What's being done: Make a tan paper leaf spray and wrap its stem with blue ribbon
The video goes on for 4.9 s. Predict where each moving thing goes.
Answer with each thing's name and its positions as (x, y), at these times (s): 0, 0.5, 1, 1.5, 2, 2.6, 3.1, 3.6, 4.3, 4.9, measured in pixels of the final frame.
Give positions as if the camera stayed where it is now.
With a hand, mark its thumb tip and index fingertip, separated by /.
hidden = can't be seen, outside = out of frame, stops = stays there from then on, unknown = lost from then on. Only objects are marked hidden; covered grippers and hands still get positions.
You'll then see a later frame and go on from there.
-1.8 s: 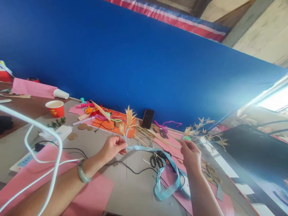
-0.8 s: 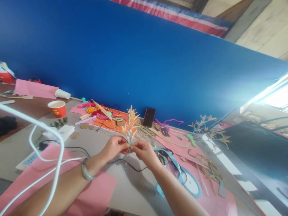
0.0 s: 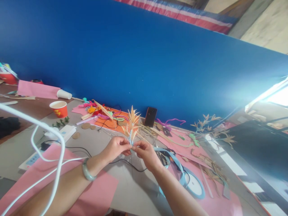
tan paper leaf spray: (131, 128) (131, 127) (135, 130) (134, 131) (132, 130) (134, 130) (130, 129) (132, 129) (128, 127) (118, 127)
light blue ribbon: (172, 157) (173, 157) (173, 158) (172, 158) (171, 160) (163, 179) (162, 181) (162, 181) (169, 160) (169, 160)
left hand: (134, 146)/(130, 146) (133, 145)/(130, 146) (135, 149)/(131, 149) (136, 150)/(131, 150) (136, 148)/(131, 149) (136, 151)/(131, 151) (131, 147)/(129, 149) (131, 148)/(129, 149) (128, 144)/(128, 147) (127, 140)/(126, 146)
right hand: (131, 146)/(134, 147) (131, 147)/(134, 148) (130, 150)/(134, 151) (132, 153)/(133, 155) (133, 151)/(133, 153) (134, 154)/(135, 155) (132, 148)/(134, 150) (132, 148)/(133, 149) (132, 147)/(132, 148) (130, 142)/(127, 146)

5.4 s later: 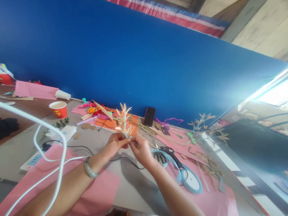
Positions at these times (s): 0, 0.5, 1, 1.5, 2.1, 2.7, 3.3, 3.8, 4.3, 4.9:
tan paper leaf spray: (125, 124) (130, 124) (130, 125) (129, 127) (130, 128) (129, 127) (129, 127) (124, 124) (120, 122) (131, 123)
light blue ribbon: (168, 157) (172, 157) (172, 158) (170, 158) (164, 182) (164, 183) (169, 159) (168, 159) (166, 156) (167, 159)
left hand: (132, 139)/(127, 142) (133, 143)/(133, 143) (133, 143)/(132, 143) (130, 143)/(130, 145) (129, 144)/(128, 146) (128, 143)/(128, 145) (127, 142)/(127, 145) (126, 138)/(125, 142) (126, 136)/(123, 141) (131, 143)/(131, 143)
right hand: (131, 142)/(130, 144) (130, 145)/(133, 147) (130, 147)/(133, 148) (128, 148)/(131, 148) (129, 148)/(132, 149) (130, 149)/(131, 150) (129, 146)/(130, 149) (128, 145)/(126, 147) (128, 142)/(125, 144) (130, 146)/(133, 148)

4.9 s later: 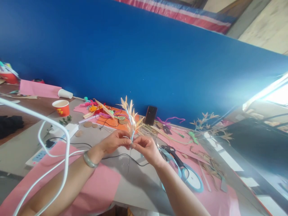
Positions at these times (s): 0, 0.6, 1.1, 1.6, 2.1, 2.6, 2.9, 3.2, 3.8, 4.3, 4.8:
tan paper leaf spray: (132, 121) (129, 123) (129, 123) (132, 125) (132, 126) (131, 126) (134, 127) (139, 125) (143, 120) (141, 116) (140, 115)
light blue ribbon: (168, 157) (164, 180) (163, 182) (165, 178) (164, 177) (165, 179) (166, 182) (170, 181) (166, 172) (166, 181) (166, 181)
left hand: (132, 142)/(133, 141) (135, 141)/(133, 141) (132, 140)/(130, 141) (134, 144)/(133, 144) (135, 145)/(133, 145) (136, 143)/(134, 144) (138, 145)/(135, 145) (141, 144)/(139, 144) (143, 136)/(141, 136) (143, 134)/(141, 135) (144, 133)/(141, 134)
right hand: (131, 144)/(134, 146) (131, 143)/(133, 145) (130, 146)/(135, 146) (134, 150)/(137, 146) (133, 141)/(133, 146) (134, 146)/(138, 148) (136, 149)/(136, 147) (139, 152)/(138, 149) (143, 139)/(145, 142) (143, 138)/(143, 141) (145, 136)/(145, 141)

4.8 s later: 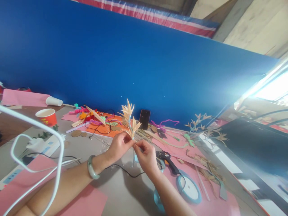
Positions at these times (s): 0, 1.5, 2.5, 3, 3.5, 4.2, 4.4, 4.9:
tan paper leaf spray: (129, 121) (132, 122) (134, 121) (130, 122) (132, 124) (128, 123) (127, 123) (134, 128)
light blue ribbon: (157, 196) (158, 199) (155, 187) (156, 185) (155, 183) (158, 197) (157, 199) (156, 186)
left hand: (133, 140)/(131, 141) (138, 142)/(134, 145) (137, 143)/(134, 145) (137, 144)/(134, 146) (136, 148)/(134, 148) (132, 145)/(131, 145) (132, 145)/(130, 145) (131, 149)/(130, 149)
right hand: (134, 143)/(135, 148) (138, 146)/(135, 150) (135, 146)/(135, 149) (135, 148)/(136, 152) (136, 151)/(137, 152) (136, 149)/(136, 151) (136, 148)/(135, 152) (134, 151)/(134, 152)

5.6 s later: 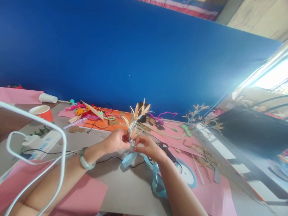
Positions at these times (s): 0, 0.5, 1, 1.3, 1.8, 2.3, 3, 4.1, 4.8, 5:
tan paper leaf spray: (135, 121) (136, 121) (137, 122) (136, 122) (136, 121) (131, 117) (126, 116) (134, 116) (135, 119) (134, 120)
light blue ribbon: (155, 173) (153, 171) (154, 174) (152, 171) (153, 174) (154, 184) (153, 185) stops
left hand: (129, 145)/(131, 143) (129, 145)/(132, 144) (129, 147)/(134, 145) (129, 146)/(132, 144) (129, 145)/(131, 143) (129, 139)/(129, 139) (131, 138)/(129, 136) (134, 134)/(130, 138) (131, 141)/(133, 143) (130, 145)/(133, 144)
right hand: (133, 149)/(137, 146) (131, 144)/(134, 147) (132, 150)/(135, 145) (132, 152)/(132, 147) (132, 146)/(133, 144) (131, 140)/(132, 144) (132, 140)/(133, 144) (131, 140)/(133, 144) (130, 146)/(133, 149) (130, 148)/(134, 149)

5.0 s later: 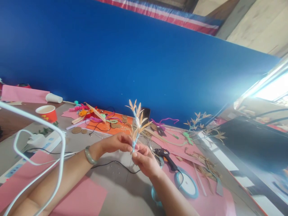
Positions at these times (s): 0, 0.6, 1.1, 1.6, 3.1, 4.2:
tan paper leaf spray: (137, 124) (135, 121) (128, 119) (131, 117) (135, 119) (128, 120)
left hand: (133, 150)/(135, 149) (136, 141)/(132, 142) (137, 140)/(130, 142) (136, 143)/(137, 141) (137, 140)/(132, 142) (137, 141)/(131, 143)
right hand: (133, 152)/(136, 154) (132, 143)/(135, 148) (134, 145)/(133, 148) (135, 144)/(136, 148) (137, 146)/(134, 148) (133, 143)/(135, 148)

